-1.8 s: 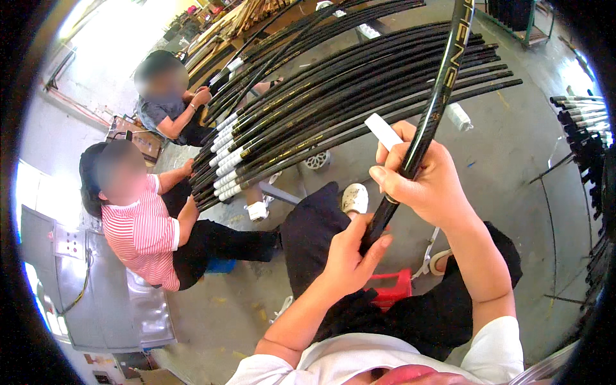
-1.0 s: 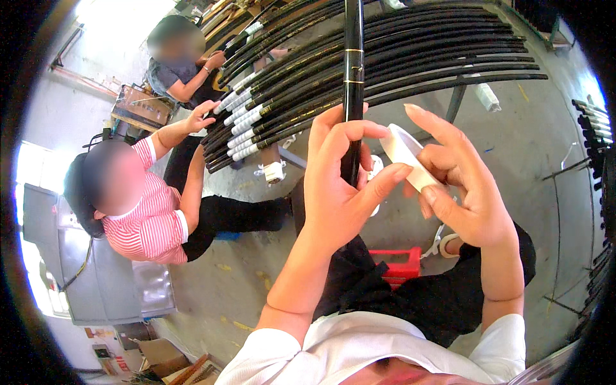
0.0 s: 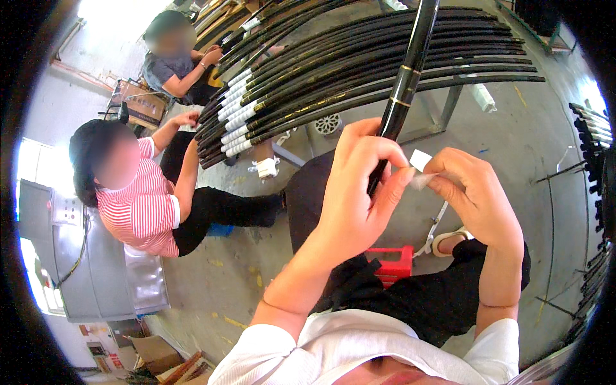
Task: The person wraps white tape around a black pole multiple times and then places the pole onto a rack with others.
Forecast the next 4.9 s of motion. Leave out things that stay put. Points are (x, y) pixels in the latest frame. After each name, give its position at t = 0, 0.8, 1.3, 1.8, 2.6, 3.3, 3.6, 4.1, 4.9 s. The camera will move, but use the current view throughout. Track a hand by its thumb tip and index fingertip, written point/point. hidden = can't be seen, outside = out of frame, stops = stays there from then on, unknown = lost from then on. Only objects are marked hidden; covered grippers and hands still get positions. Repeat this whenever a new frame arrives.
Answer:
black pole with gold markings: (402, 94) (439, 130) (447, 145) (452, 151) (451, 156) (447, 156) (423, 163) (427, 164) (432, 173)
roll of white tape: (425, 168) (443, 178) (467, 187) (476, 193) (478, 197) (485, 192) (507, 203) (506, 202) (492, 199)
left hand: (406, 169)/(401, 147) (419, 213)/(417, 175) (426, 217)/(430, 175) (424, 225)/(431, 180) (425, 222)/(430, 177) (430, 238)/(416, 177) (426, 232)/(404, 206) (418, 234)/(411, 211) (418, 232)/(419, 217)
right hand: (441, 186)/(433, 168) (441, 171)/(446, 184) (450, 182)/(456, 195) (454, 187)/(460, 202) (452, 190)/(460, 206) (457, 192)/(461, 195) (483, 209)/(491, 206) (476, 205)/(492, 204) (464, 202)/(484, 207)

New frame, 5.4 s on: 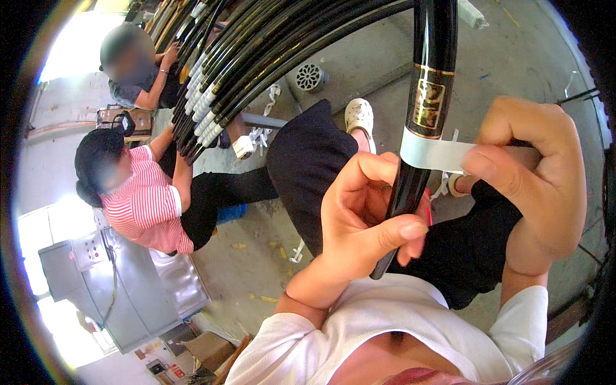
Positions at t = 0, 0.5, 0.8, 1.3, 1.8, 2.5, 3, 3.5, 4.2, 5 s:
black pole with gold markings: (426, 116) (441, 102) (449, 70) (435, 52) (446, 63) (451, 52) (457, 46) (437, 27) (441, 26) (450, 27)
roll of white tape: (515, 158) (448, 152) (399, 106) (402, 109) (400, 100) (401, 100) (403, 95) (396, 91) (398, 94) (421, 111)
left hand: (423, 224)/(407, 172) (429, 201)/(424, 160) (414, 193)/(412, 167) (412, 175)/(410, 148) (391, 163)/(425, 160) (405, 175)/(408, 139) (409, 172)/(411, 148) (417, 170)/(399, 129) (410, 164)/(390, 142) (431, 187)/(403, 147)
right hand: (465, 156)/(497, 163) (448, 124)/(433, 120) (447, 124)/(415, 98) (431, 94)/(408, 85) (439, 102)/(409, 85) (445, 94)/(409, 75) (448, 95)/(412, 69) (435, 93)/(408, 67) (434, 99)/(416, 70) (445, 131)/(427, 101)

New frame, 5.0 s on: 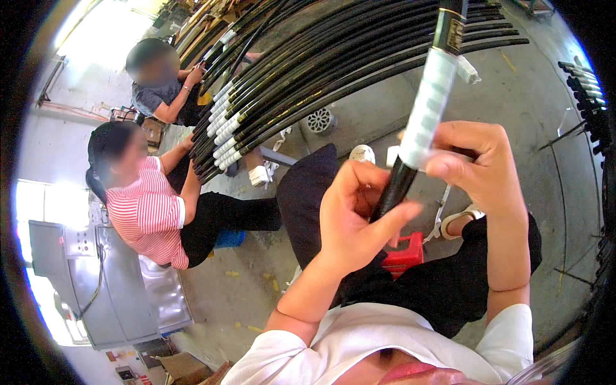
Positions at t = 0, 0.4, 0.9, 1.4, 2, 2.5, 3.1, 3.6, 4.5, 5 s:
black pole with gold markings: (433, 94) (414, 98) (391, 100) (425, 106) (413, 118) (319, 104) (336, 103) (457, 69) stops
roll of white tape: (409, 156) (444, 157) (431, 133) (418, 117) (403, 152) (411, 178) (407, 177) (414, 180) (562, 199) (577, 281)
left hand: (414, 211)/(395, 182) (394, 202)/(387, 177) (393, 205)/(373, 174) (369, 193)/(419, 201) (361, 166)/(349, 142) (273, 141)/(263, 133) (262, 131)/(245, 114) (247, 208)/(289, 117) (361, 189)/(360, 170) (325, 186)/(330, 184)
right hand: (424, 169)/(414, 149) (430, 162)/(425, 156) (445, 131)/(410, 107) (461, 78)/(417, 83) (417, 116)/(397, 132) (413, 149)/(404, 166) (404, 153)/(397, 166) (405, 161)/(400, 170) (578, 193)/(574, 175) unknown

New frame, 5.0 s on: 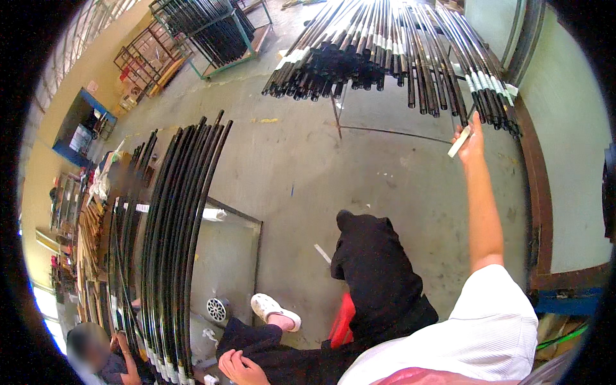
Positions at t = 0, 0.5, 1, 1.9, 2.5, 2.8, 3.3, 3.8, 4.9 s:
roll of white tape: (459, 141) (450, 150) (290, 270) (170, 285) (202, 320) (214, 322) (213, 321) (221, 319) (230, 315)
black pole with gold markings: (450, 58) (450, 61) (307, 159) (190, 296) (164, 334) (172, 329) (187, 314) (198, 311) (204, 312)
left hand: (238, 356)/(240, 352) (244, 354)/(244, 351) (294, 290)/(239, 236) (248, 336)/(226, 329) (213, 332)/(189, 328) (215, 332)/(205, 334) (238, 335)/(200, 333) (248, 337)/(219, 327) (247, 335)/(210, 331)
right hand: (475, 113)/(465, 122) (460, 123)/(453, 131) (301, 295)/(294, 282) (186, 307)/(183, 299) (222, 324)/(180, 291) (219, 328)/(209, 314) (210, 326)/(224, 321) (209, 327)/(226, 324) (218, 325)/(235, 323)

